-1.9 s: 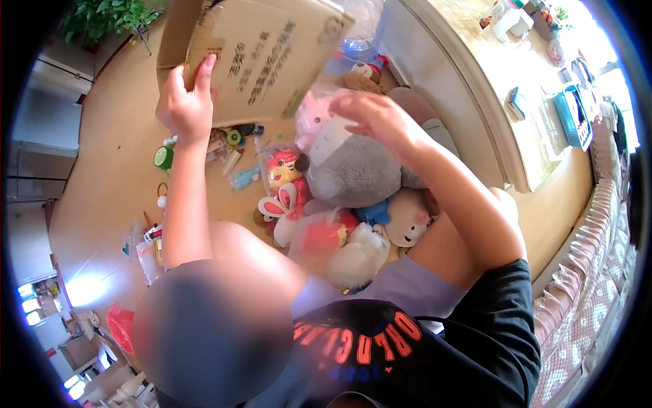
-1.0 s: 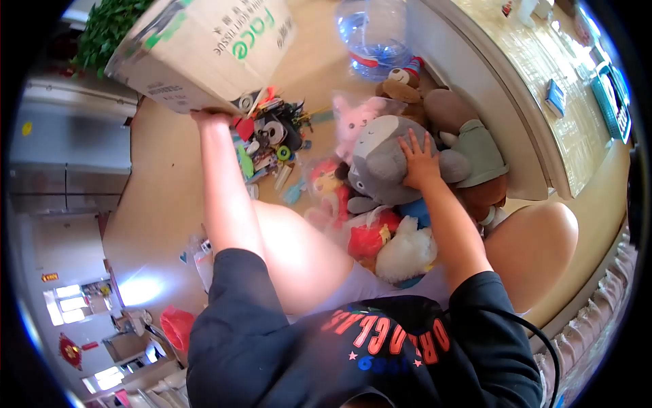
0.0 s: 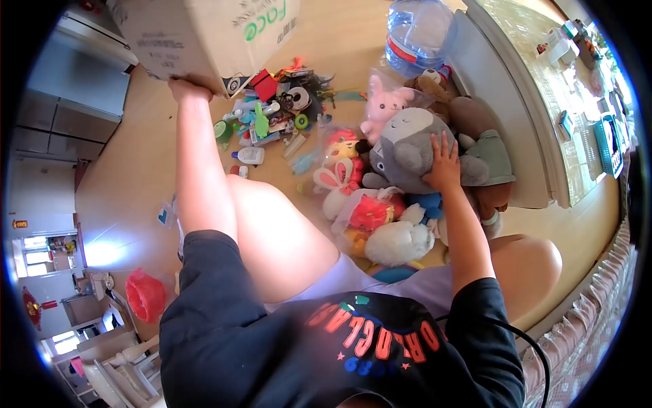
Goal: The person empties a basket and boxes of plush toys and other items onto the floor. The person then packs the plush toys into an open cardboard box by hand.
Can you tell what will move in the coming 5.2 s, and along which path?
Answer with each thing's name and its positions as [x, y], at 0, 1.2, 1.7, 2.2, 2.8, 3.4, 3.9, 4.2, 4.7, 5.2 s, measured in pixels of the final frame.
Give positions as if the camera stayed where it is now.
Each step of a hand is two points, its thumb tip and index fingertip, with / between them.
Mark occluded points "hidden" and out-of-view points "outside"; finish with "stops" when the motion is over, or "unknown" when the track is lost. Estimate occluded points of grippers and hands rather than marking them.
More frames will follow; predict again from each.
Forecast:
brown printed cardboard tissue box: [209, 36] [345, 24] [350, 28] stops
white and orange cardboard box: hidden hidden hidden hidden [306, 398] [347, 394] outside outside [397, 370] [409, 376]
left hand: [168, 65]/[185, 51] [350, 21]/[347, 15] [357, 111]/[349, 90] [374, 224]/[362, 203] [345, 386]/[332, 386] [385, 374]/[381, 379] [399, 400]/[388, 405] outside [403, 357]/[391, 358] [426, 343]/[415, 344]
right hand: [428, 178]/[433, 135] [407, 144]/[415, 142] [406, 138]/[415, 137] [411, 146]/[420, 136] [504, 249]/[492, 235] [496, 315]/[487, 299] [539, 280]/[529, 260] [506, 245]/[495, 226] [491, 228]/[481, 208] [489, 262]/[476, 246]

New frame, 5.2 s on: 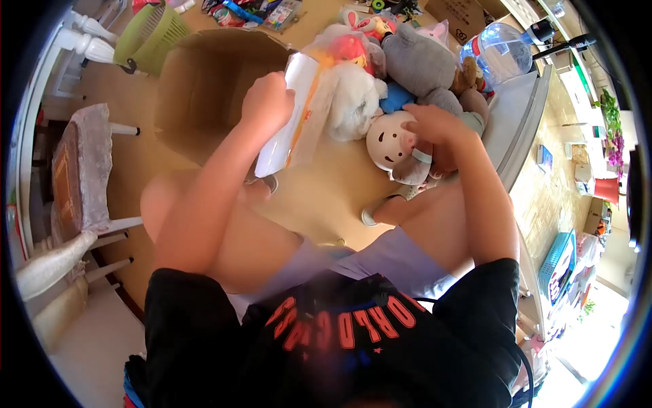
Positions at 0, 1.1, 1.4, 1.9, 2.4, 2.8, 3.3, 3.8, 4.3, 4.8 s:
white and orange cardboard box: [239, 102] [265, 153] [271, 154] [294, 168] [305, 182] [300, 179] [313, 218] stops
fluffy white plush toy: [354, 100] [354, 100] [354, 100] [354, 100] [354, 100] [354, 100] [371, 37] [388, 190] [337, 143] [333, 132]
left hand: [291, 94]/[281, 91] [318, 232]/[321, 221] [345, 222]/[349, 200] [336, 220]/[335, 202] [352, 273]/[347, 269] [357, 270]/[355, 267] [289, 116]/[276, 79] [378, 214]/[371, 131] [312, 151]/[307, 122] [299, 156]/[285, 116]
right hand: [405, 125]/[405, 111] [342, 189]/[343, 149] [367, 160]/[347, 130] [388, 146]/[364, 137] [360, 141]/[365, 140] [346, 108]/[335, 85] [428, 35]/[429, 24] [408, 117]/[407, 113] [459, 138]/[424, 69] [413, 128]/[389, 71]

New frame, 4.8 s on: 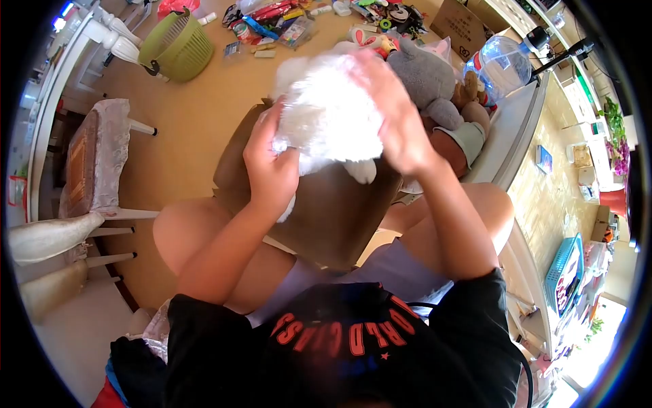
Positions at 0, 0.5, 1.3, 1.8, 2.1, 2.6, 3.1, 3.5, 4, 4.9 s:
fluffy white plush toy: [326, 117] [337, 114] [323, 131] [333, 103] [328, 107] [342, 131] [356, 124] [334, 92] [380, 100] [334, 142]
left hand: [295, 137]/[285, 101] [304, 139]/[277, 97] [302, 122]/[294, 103] [208, 89]/[221, 78] [255, 97]/[297, 100] [309, 139]/[314, 114] [334, 165]/[330, 115] [337, 152]/[340, 142] [350, 181]/[357, 159] [339, 162]/[327, 130]
right hand: [386, 98]/[370, 61] [392, 82]/[362, 80] [344, 117]/[353, 95] [384, 113]/[384, 96] [330, 164]/[327, 125] [399, 94]/[396, 75] [431, 40]/[433, 23] [447, 51]/[439, 40] [450, 63]/[416, 56] [474, 64]/[450, 44]

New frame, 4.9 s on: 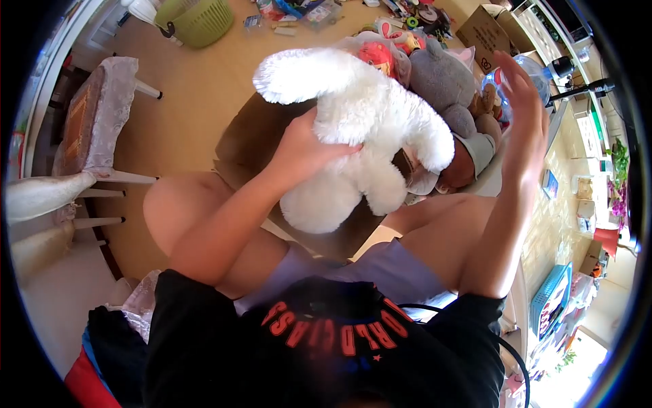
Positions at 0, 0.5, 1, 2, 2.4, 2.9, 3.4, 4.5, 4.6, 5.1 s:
fluffy white plush toy: [357, 128] [370, 143] [357, 148] [360, 138] [354, 142] [354, 142] [335, 115] [377, 127] [366, 131] [339, 127]
left hand: [358, 150]/[348, 115] [358, 152]/[355, 126] [361, 155]/[357, 132] [356, 141]/[352, 125] [348, 131]/[345, 121] [349, 139]/[348, 125] [319, 109]/[317, 95] [363, 147]/[348, 108] [368, 153]/[353, 116] [333, 105]/[324, 94]
right hand: [516, 80]/[493, 54] [479, 70]/[479, 44] [429, 117]/[440, 63] [447, 64]/[464, 52] [382, 90]/[399, 66] [378, 81]/[396, 54] [430, 83]/[436, 75] [417, 109]/[386, 100] [412, 114]/[386, 101] [383, 138]/[381, 109]

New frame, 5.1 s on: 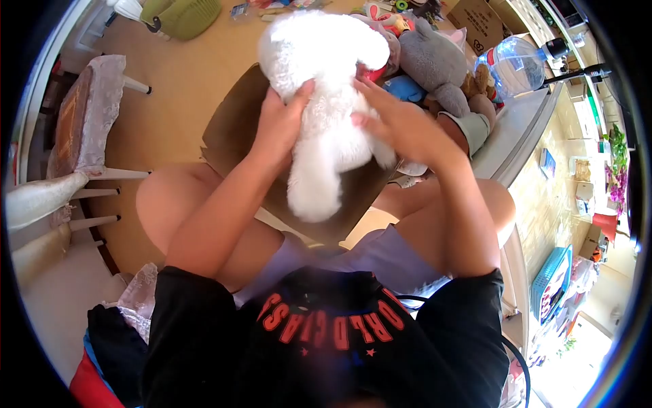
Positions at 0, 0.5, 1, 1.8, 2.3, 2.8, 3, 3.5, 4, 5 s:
white and orange cardboard box: [301, 158] [301, 158] [301, 158] [288, 134] [283, 135] [291, 136] [290, 136] [303, 142] [304, 147] [297, 163]
fluffy white plush toy: [326, 107] [328, 101] [310, 107] [278, 133] [285, 132] [279, 136] stops
left hand: [315, 81]/[307, 73] [319, 100]/[305, 79] [271, 100]/[260, 104] [315, 231]/[317, 222] [316, 239]/[321, 220] [321, 234]/[327, 219] [319, 226]/[327, 212] [313, 239]/[311, 240] [331, 235]/[334, 228] [369, 231]/[375, 222]
right hand: [369, 112]/[366, 83] [356, 92]/[362, 55] [333, 102]/[322, 91] [290, 105]/[286, 113] [297, 122]/[311, 113] [288, 126]/[281, 106] [280, 117]/[271, 99] [435, 75]/[437, 69] [359, 109]/[361, 104] [326, 107]/[323, 100]

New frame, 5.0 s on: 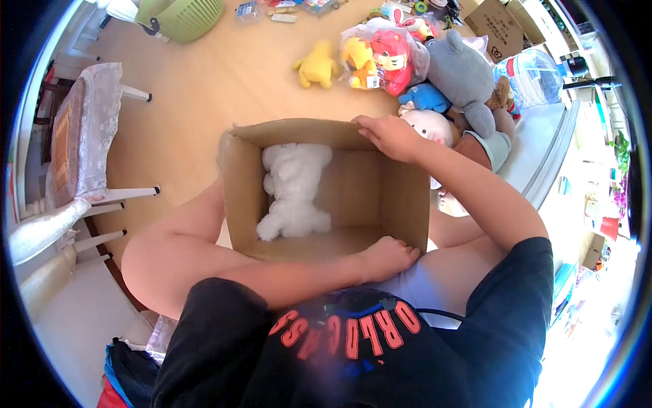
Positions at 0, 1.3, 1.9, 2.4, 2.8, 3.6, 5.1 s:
plastic bag of red and yellow plush toys: [381, 59] [378, 58] [410, 17] [420, 80] [393, 93] [341, 75] [375, 84]
left hand: [405, 263]/[409, 254] [309, 237]/[318, 205] [378, 134]/[362, 110] [356, 69]/[351, 40] [369, 108]/[364, 77] [287, 74]/[308, 55] [306, 92]/[345, 75]
right hand: [365, 134]/[359, 125] [383, 53]/[399, 31] [461, 17]/[457, 13] [521, 119]/[515, 94] [531, 144]/[559, 89] [461, 72]/[443, 68] [419, 161]/[431, 105]

